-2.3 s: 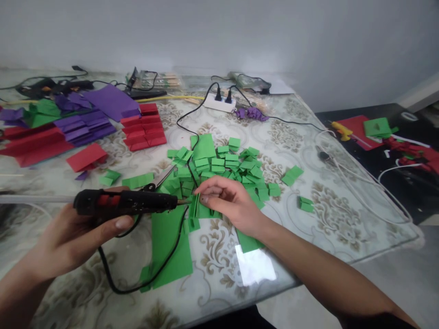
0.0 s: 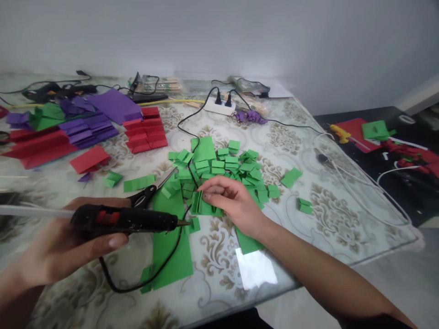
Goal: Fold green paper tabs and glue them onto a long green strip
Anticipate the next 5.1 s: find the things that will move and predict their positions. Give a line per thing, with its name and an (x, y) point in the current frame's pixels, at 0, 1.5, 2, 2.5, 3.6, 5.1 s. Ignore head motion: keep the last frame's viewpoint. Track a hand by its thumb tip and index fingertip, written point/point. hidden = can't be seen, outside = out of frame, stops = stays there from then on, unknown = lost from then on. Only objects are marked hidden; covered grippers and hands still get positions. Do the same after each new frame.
black hot glue gun: (122, 219) (141, 171) (135, 176) (121, 173) (122, 177) (122, 177)
folded green paper piece: (199, 203) (186, 213) (188, 212) (188, 214) (183, 222) (186, 229)
left hand: (118, 228)/(124, 210) (136, 181)/(142, 164) (133, 186)/(134, 172) (129, 180)/(127, 170) (179, 227)/(177, 230) (175, 234)/(178, 232)
right hand: (202, 196)/(200, 192) (189, 220)/(195, 206) (188, 219)/(199, 205) (187, 224)/(198, 206) (183, 227)/(187, 222) (185, 235)/(187, 229)

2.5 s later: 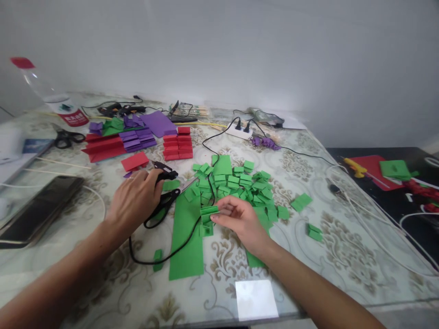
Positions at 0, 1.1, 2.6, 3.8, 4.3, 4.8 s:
folded green paper piece: (209, 214) (204, 220) (208, 225) (201, 221) (204, 225) (205, 226)
left hand: (163, 181)/(162, 172) (200, 225)/(199, 226) (197, 228)/(202, 226) (189, 223)/(198, 221) (195, 227)/(200, 224) (197, 227)/(197, 227)
right hand: (209, 221)/(218, 209) (206, 223)/(208, 221) (207, 229)/(209, 224) (219, 207)/(219, 202) (209, 229)/(207, 225) (208, 230)/(207, 227)

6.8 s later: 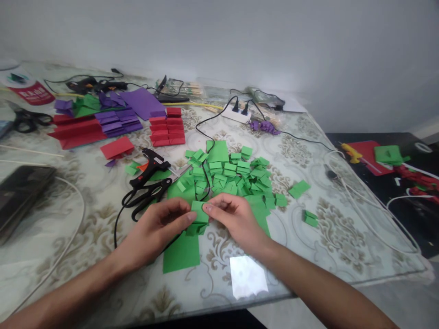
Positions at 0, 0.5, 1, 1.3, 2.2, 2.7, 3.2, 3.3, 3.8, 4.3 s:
folded green paper piece: (200, 212) (196, 207) (190, 207) (189, 205) (196, 219) (195, 221) (194, 218) (194, 218) (192, 213) (188, 209)
left hand: (196, 212)/(191, 221) (194, 211)/(186, 222) (187, 210)/(177, 218) (184, 207)/(177, 212) (191, 227)/(196, 222) (187, 225)/(195, 224) (186, 221)/(192, 218) (185, 220)/(193, 218) (181, 216)/(186, 213) (184, 199)/(186, 207)
right hand: (200, 208)/(205, 211) (199, 212)/(205, 223) (207, 209)/(210, 220) (222, 185)/(228, 204) (200, 222)/(199, 222) (202, 224)/(199, 225) (231, 182)/(232, 194) (233, 178)/(237, 195) (219, 189)/(218, 193) (202, 216)/(206, 198)

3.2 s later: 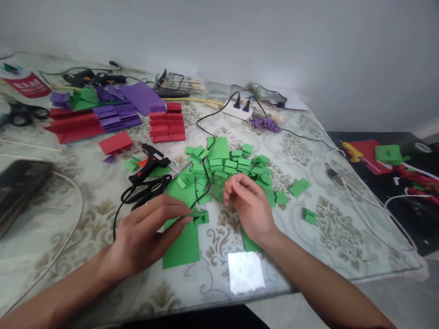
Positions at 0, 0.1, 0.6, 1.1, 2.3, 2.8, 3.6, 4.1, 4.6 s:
folded green paper piece: (195, 215) (195, 215) (192, 209) (188, 205) (196, 211) (197, 213) (198, 214) (201, 209) (197, 217)
left hand: (186, 217)/(192, 215) (185, 217)/(193, 214) (181, 213)/(186, 210) (185, 196)/(186, 204) (193, 209)/(192, 217) (196, 212)/(193, 218) (191, 216)/(191, 218) (188, 216)/(195, 213) (191, 221)/(196, 219)
right hand: (232, 179)/(233, 191) (234, 175)/(238, 192) (220, 186)/(219, 190) (203, 213)/(207, 195) (197, 212)/(205, 220) (198, 211)/(204, 214) (210, 200)/(212, 203) (210, 203)/(207, 193) (202, 214)/(204, 215)

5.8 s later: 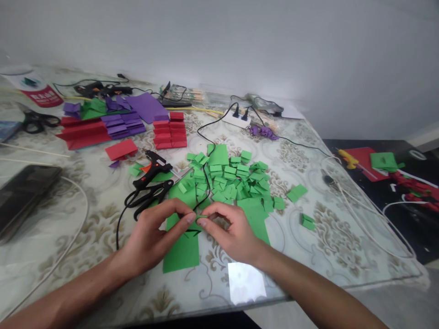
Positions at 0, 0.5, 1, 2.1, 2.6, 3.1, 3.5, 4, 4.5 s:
left hand: (192, 216)/(193, 220) (194, 217)/(194, 222) (193, 216)/(193, 222) (193, 217)/(189, 225) (193, 218)/(184, 229) (195, 217)/(182, 232) (193, 218)/(186, 228) (191, 214)/(190, 208) (190, 220)/(197, 220)
right hand: (199, 219)/(200, 222) (199, 217)/(201, 222) (198, 219)/(199, 223) (199, 217)/(207, 226) (200, 215)/(207, 224) (196, 224)/(211, 230) (194, 226)/(211, 228) (199, 217)/(202, 209) (210, 214)/(203, 207)

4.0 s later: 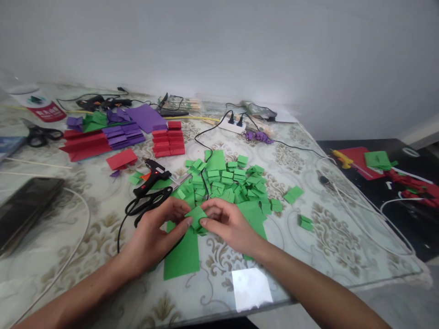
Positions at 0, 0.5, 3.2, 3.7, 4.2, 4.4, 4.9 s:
black hot glue gun: (152, 175) (152, 175) (156, 198) (163, 201) (165, 204) stops
folded green paper piece: (196, 217) (199, 216) (208, 200) (208, 203) stops
left hand: (190, 219)/(189, 213) (189, 225)/(196, 225) (165, 208)/(159, 219) (170, 213)/(169, 213) unknown
right hand: (198, 222)/(201, 213) (208, 218)/(202, 211) (215, 204)/(219, 200) stops

